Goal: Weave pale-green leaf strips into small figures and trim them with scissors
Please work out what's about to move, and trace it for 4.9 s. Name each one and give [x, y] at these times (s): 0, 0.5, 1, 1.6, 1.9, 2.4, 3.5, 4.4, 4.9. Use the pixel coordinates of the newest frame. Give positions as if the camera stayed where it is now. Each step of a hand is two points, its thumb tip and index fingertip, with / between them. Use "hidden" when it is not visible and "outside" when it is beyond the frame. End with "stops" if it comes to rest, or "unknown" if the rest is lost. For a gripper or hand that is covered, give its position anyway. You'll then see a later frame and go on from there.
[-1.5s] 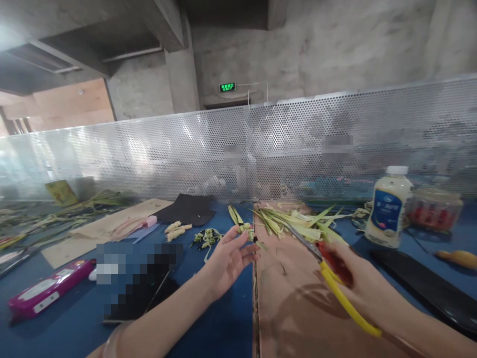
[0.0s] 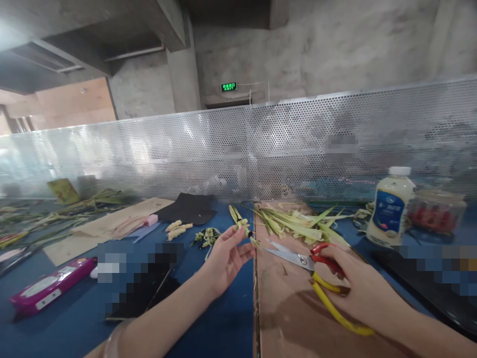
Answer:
scissors with red and yellow handles: [312, 266] [310, 269] [309, 269] [308, 283] [308, 284] [305, 280] [307, 275] [309, 276] [311, 273]
small woven pale-green leaf figure: [245, 229] [247, 231] [248, 232] [247, 231] [247, 230] [248, 230] [254, 236] stops
left hand: [246, 230]/[241, 230] [248, 230]/[243, 232] [251, 232]/[247, 233] [249, 231]/[245, 234] [249, 230]/[246, 234] [250, 231]/[246, 234] [258, 237]/[253, 242] stops
right hand: [323, 276]/[317, 258] [322, 279]/[314, 262] [322, 279]/[313, 264] [323, 295]/[314, 274] [321, 294]/[314, 275] [322, 293]/[314, 275] [319, 286]/[315, 270] [320, 284]/[317, 273] [321, 283]/[318, 268]

